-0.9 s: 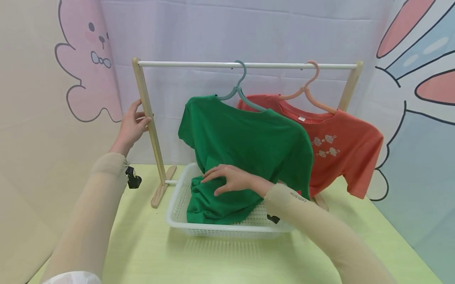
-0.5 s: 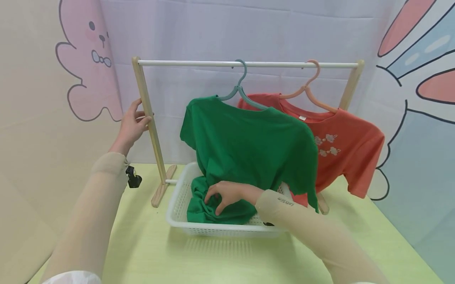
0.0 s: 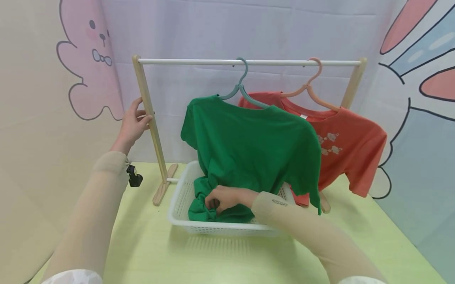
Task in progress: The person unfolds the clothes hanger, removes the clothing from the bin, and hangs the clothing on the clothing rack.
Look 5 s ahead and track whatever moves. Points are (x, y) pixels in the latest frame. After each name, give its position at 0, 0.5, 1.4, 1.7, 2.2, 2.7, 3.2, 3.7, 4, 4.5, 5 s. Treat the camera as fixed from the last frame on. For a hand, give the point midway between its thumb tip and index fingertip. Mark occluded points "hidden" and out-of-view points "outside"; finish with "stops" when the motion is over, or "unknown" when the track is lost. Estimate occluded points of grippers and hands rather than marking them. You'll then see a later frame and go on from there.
green T-shirt: (247, 150) (246, 148) (250, 141) (249, 140) (251, 141) (255, 138) (255, 138) (251, 142) stops
right hand: (211, 213) (215, 177) (233, 151) (227, 159) (237, 161) (246, 137) (240, 143) (230, 166) (235, 162) (234, 165) (238, 164)

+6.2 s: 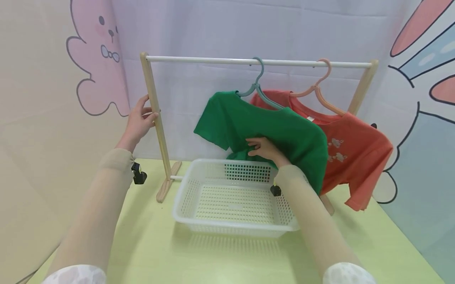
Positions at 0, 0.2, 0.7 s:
right hand: (246, 146) (245, 147) (264, 156)

